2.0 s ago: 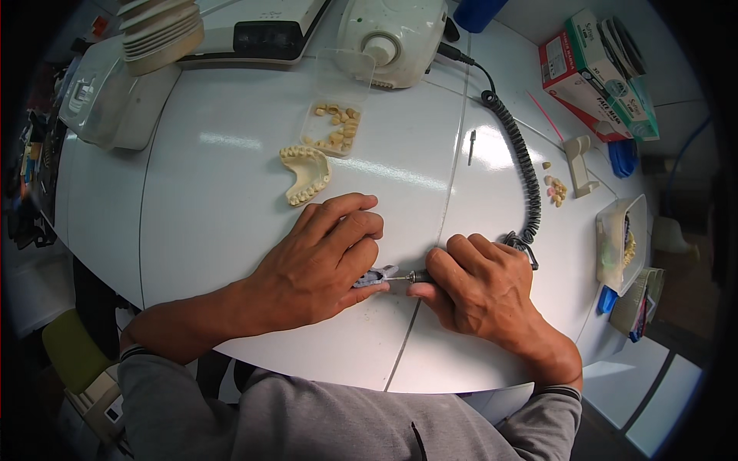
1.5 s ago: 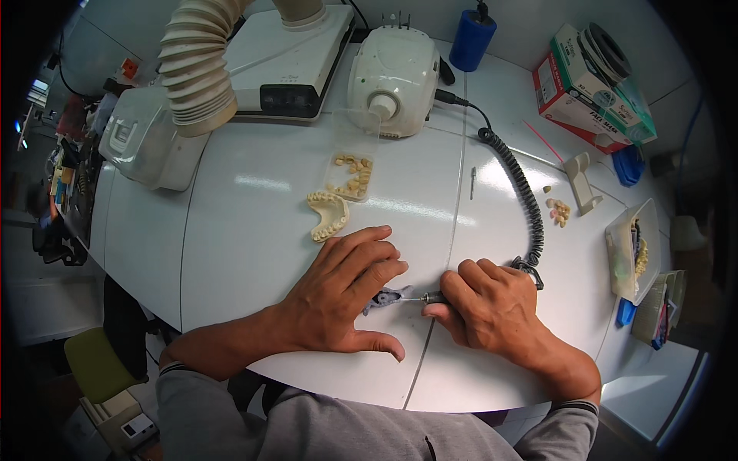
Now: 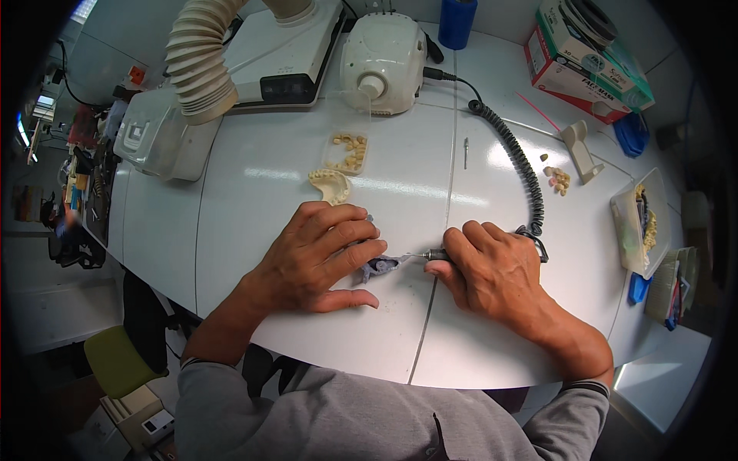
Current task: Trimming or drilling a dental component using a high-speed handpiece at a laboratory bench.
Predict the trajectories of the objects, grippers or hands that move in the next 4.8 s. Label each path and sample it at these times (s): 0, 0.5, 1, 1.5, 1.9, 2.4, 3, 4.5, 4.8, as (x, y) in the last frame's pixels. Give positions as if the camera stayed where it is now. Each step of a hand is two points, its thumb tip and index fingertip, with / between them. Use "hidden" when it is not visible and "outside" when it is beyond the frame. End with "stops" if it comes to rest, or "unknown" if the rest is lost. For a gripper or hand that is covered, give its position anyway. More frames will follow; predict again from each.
gray-purple dental model: (376, 266) (385, 285) (390, 292) stops
dental handpiece with coiled cord: (442, 255) (449, 265) (444, 279) (443, 281) (443, 280) (443, 279) hidden (442, 277) (442, 278)
left hand: (374, 304)/(380, 250) (389, 323)/(386, 271) (396, 342)/(381, 279) (398, 343)/(382, 281) (397, 342)/(381, 280) (397, 342)/(381, 280) (397, 340)/(380, 280) stops
right hand: (427, 266)/(461, 254) (432, 276)/(468, 265) (424, 291)/(463, 276) stops

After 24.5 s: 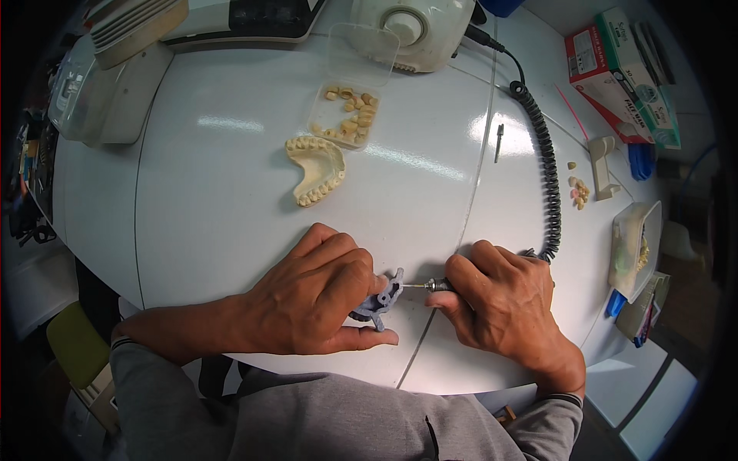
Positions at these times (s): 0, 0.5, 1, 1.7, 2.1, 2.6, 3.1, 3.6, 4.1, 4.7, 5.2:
gray-purple dental model: (381, 298) (382, 298) (379, 275) (378, 250) (372, 253) (358, 232) (359, 263) (359, 297) (353, 292) (355, 296) (346, 296)
dental handpiece with coiled cord: (444, 285) (445, 286) (481, 222) (478, 181) (480, 188) (490, 219) (491, 224) (455, 272) (436, 290) (432, 295) (430, 295)
left hand: (385, 350)/(376, 287) (386, 350)/(376, 287) (375, 300)/(387, 266) (379, 292)/(381, 225) (360, 285)/(366, 246) (352, 270)/(356, 235) (343, 284)/(355, 257) (347, 327)/(362, 287) (345, 313)/(357, 284) (335, 312)/(358, 289) (331, 305)/(353, 290)
right hand: (421, 299)/(459, 280) (423, 298)/(460, 280) (457, 231)/(494, 229) (458, 183)/(490, 182) (464, 195)/(493, 190) (471, 227)/(500, 219) (470, 233)/(500, 223) (425, 292)/(469, 266) (408, 307)/(455, 282) (410, 310)/(449, 290) (407, 311)/(451, 293)

